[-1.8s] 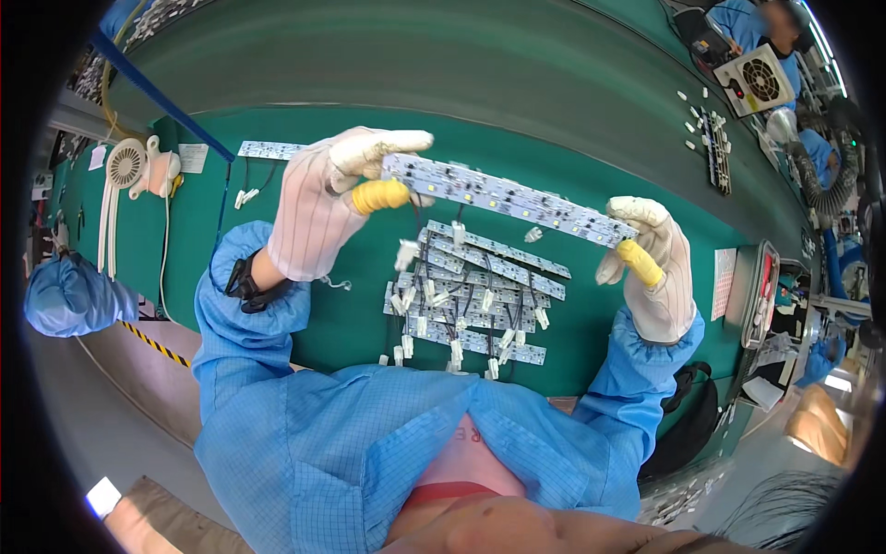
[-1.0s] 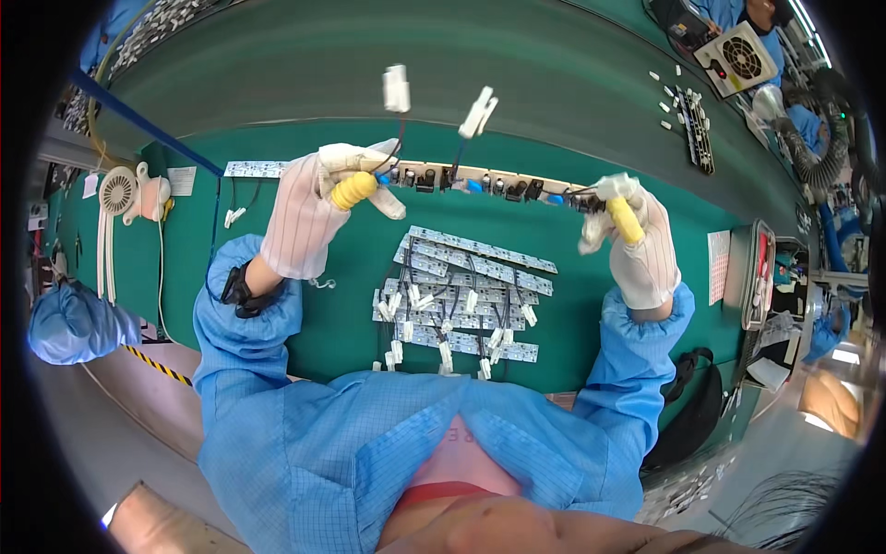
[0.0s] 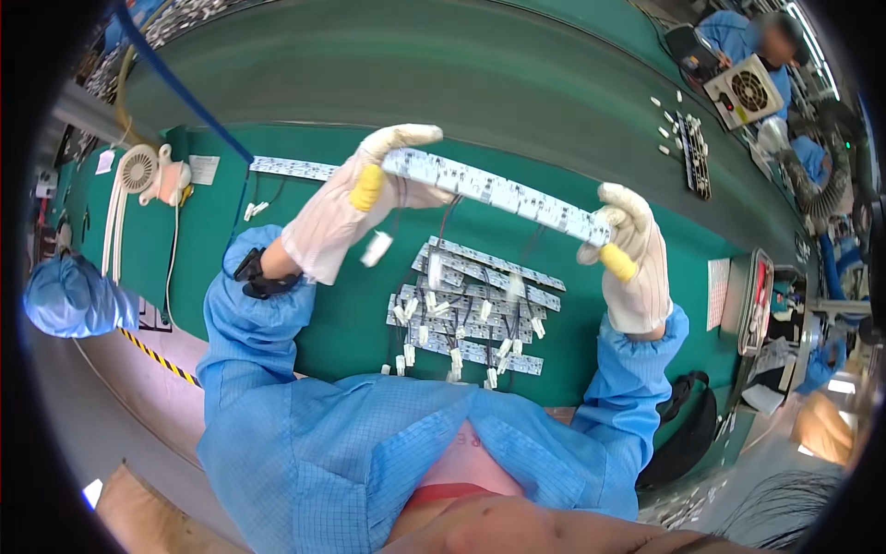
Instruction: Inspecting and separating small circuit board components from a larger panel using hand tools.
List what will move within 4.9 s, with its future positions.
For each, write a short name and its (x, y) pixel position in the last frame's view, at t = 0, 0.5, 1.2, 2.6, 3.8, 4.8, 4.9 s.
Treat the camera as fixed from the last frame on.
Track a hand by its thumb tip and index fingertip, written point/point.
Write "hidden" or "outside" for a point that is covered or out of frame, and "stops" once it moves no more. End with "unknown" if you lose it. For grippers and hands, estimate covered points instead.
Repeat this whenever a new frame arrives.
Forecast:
white LED circuit board strip with wires: (498, 193) (322, 156) (320, 149) stops
white LED circuit board strip with wires: (498, 263) (498, 263) (477, 234) (512, 224) (522, 220) (505, 211) (504, 220)
left hand: (405, 166)/(428, 141) (278, 142)/(282, 124) (435, 183)/(460, 193) (428, 255)/(427, 187) (399, 191)/(411, 152) (420, 227)/(422, 165) (420, 242)/(428, 173)
right hand: (605, 234)/(597, 195) (559, 265)/(555, 258) (552, 255)/(549, 235) (639, 244)/(613, 223) (636, 276)/(608, 228) (618, 239)/(607, 213) (616, 234)/(605, 210)

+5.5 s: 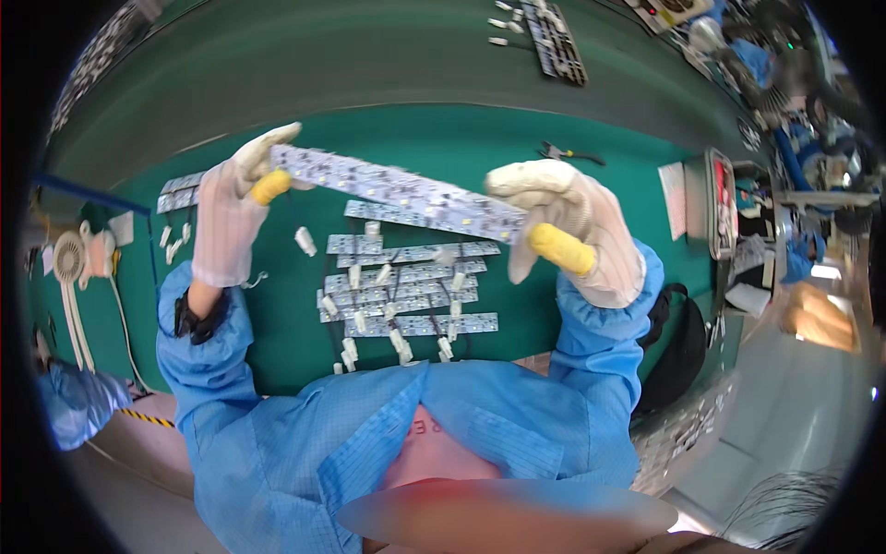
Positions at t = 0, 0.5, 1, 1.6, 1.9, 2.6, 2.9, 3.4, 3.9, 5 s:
white LED circuit board strip with wires: (396, 190) (396, 182) (383, 185) (401, 183) (400, 160) (231, 144) (188, 175) stops
white LED circuit board strip with wires: (415, 219) (415, 219) (415, 219) (415, 219) (415, 219) (415, 219) (415, 219) (442, 165) (346, 143) (373, 167)
bunch of wired circuit board strips: (555, 42) (555, 42) (555, 42) (555, 42) (555, 42) (555, 42) (555, 42) (486, 25) (433, 131) (417, 168)
left hand: (285, 171)/(290, 129) (283, 174)/(280, 128) (294, 248)/(294, 167) (276, 172)/(289, 158) (276, 172)/(281, 137) (174, 147)/(185, 138) (232, 148)/(236, 126) (378, 180)/(381, 165) (286, 199)/(270, 166) (307, 201)/(290, 162)
right hand: (551, 246)/(498, 176) (540, 222)/(507, 169) (528, 149)/(502, 135) (557, 199)/(513, 203) (554, 165)/(512, 186) (533, 170)/(517, 128) (506, 83)/(564, 34) (504, 58)/(502, 37) (472, 211)/(467, 214) (549, 190)/(488, 96)

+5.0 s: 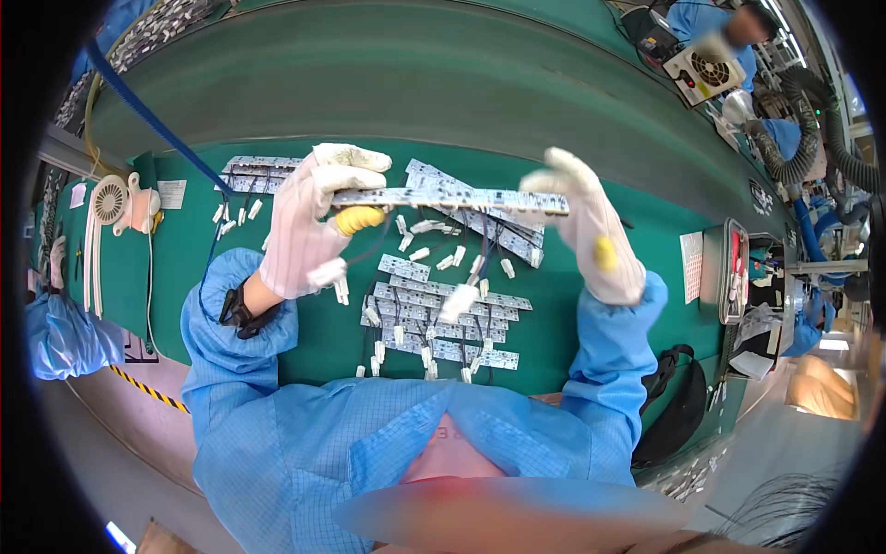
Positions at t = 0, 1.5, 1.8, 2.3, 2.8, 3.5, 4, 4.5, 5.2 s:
white LED circuit board strip with wires: (451, 199) (476, 213) (489, 216) (506, 210) (470, 218) (465, 207) (482, 211) (478, 200) (473, 212)
left hand: (382, 216)/(376, 178) (384, 238)/(385, 182) (374, 233)/(374, 169) (364, 196)/(367, 152) (387, 261)/(384, 186) (389, 240)/(381, 166) (360, 175)/(373, 138) (366, 198)/(362, 146) (350, 170)/(362, 158)
right hand: (595, 242)/(552, 157) (606, 235)/(587, 196) (602, 245)/(587, 205) (608, 250)/(578, 202) (605, 233)/(579, 189) (601, 236)/(576, 187) (578, 270)/(559, 217) (608, 232)/(574, 191) (575, 244)/(559, 244)

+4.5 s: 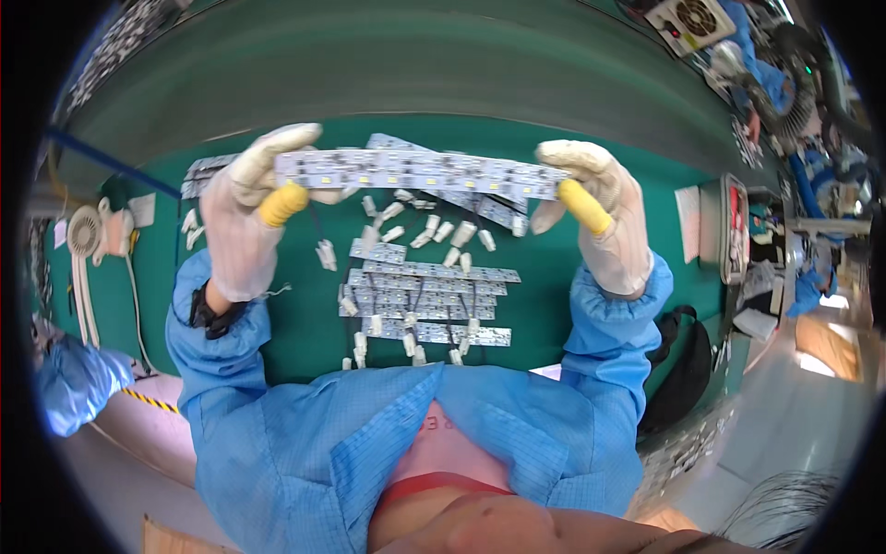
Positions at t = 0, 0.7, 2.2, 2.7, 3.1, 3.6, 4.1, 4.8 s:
white LED circuit board strip with wires: (421, 172) (429, 183) (235, 150) stops
white LED circuit board strip with wires: hidden hidden (435, 207) (440, 186) (430, 185) (428, 191) (439, 180) (424, 190)
left hand: (308, 186)/(307, 129) (304, 154)/(316, 141) (293, 210)/(340, 132) (346, 233)/(338, 176) (329, 230)/(332, 167) (314, 226)/(316, 153) (300, 164)/(308, 128) (320, 236)/(322, 159)
right hand: (590, 193)/(549, 148) (553, 209)/(536, 210) (596, 210)/(543, 158) (582, 176)/(551, 144) (598, 185)/(554, 151) (578, 197)/(552, 162) (608, 229)/(552, 165) (585, 198)/(551, 149)

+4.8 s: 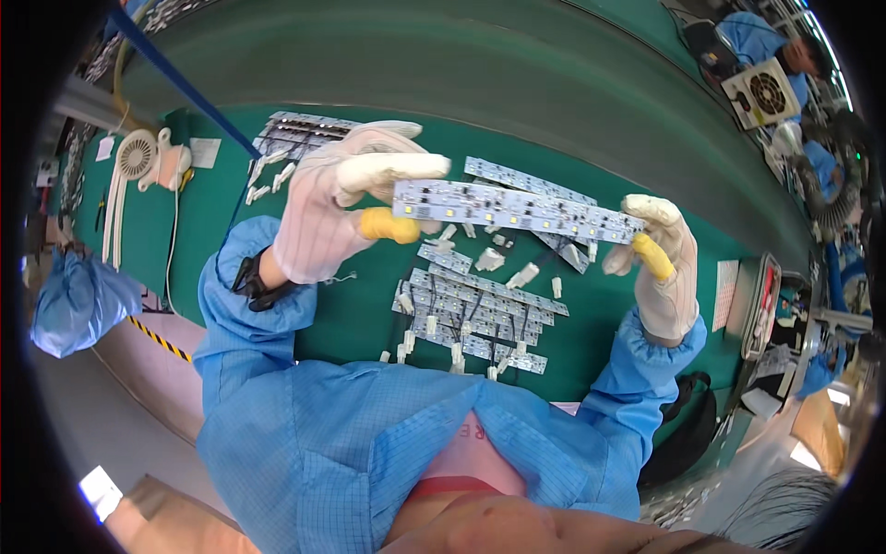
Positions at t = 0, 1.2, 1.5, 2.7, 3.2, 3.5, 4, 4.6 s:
white LED circuit board strip with wires: (521, 211) (507, 191) (504, 200) (499, 202) (544, 246) (529, 246) (529, 236) (532, 234)
small toothbrush-style brush: hidden hidden hidden (760, 295) (728, 226) (765, 308) hidden hidden
left hand: (419, 228)/(430, 155) (424, 182)/(421, 117) (413, 179)/(418, 126) (400, 168)/(409, 147) (476, 218)/(478, 197) (458, 222)/(462, 189) (452, 214)/(459, 189) (463, 216)/(474, 187)
right hand: (657, 252)/(629, 199) (637, 265)/(620, 208) (614, 274)/(617, 230) (757, 301)/(760, 304) (724, 271)/(732, 244) (742, 308)/(758, 306) (766, 316)/(769, 313) (751, 334)/(754, 341)

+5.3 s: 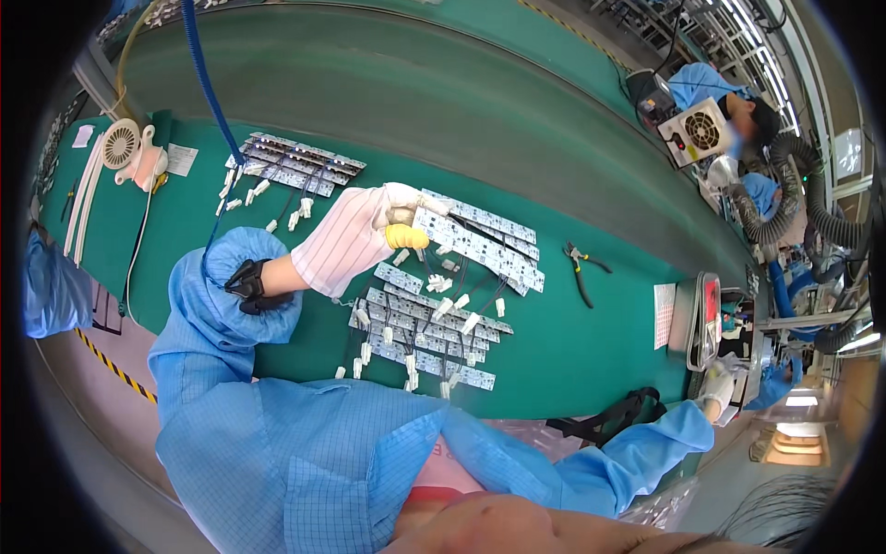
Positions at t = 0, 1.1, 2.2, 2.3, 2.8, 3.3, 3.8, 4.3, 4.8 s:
white LED circuit board strip with wires: (480, 249) (498, 267) (435, 220) (454, 231) (464, 229) (469, 245) (480, 219) (486, 228) (485, 238)
small toothbrush-style brush: hidden (528, 282) (702, 322) (703, 328) (703, 318) hidden hidden hidden hidden
left hand: (425, 242)/(427, 206) (442, 257)/(459, 229) (362, 185)/(366, 163) (375, 194)/(383, 174) (390, 198)/(398, 173) (386, 224)/(406, 192) (400, 233)/(416, 196) (398, 242)/(409, 194) (400, 260)/(408, 203)
right hand: (711, 372)/(714, 363) (566, 307)/(561, 282) (687, 326)/(694, 332) (690, 330)/(696, 338) (682, 320)/(695, 320) (704, 299)/(711, 296) (586, 240)/(554, 216) (587, 247)/(567, 219) (592, 259)/(571, 229)

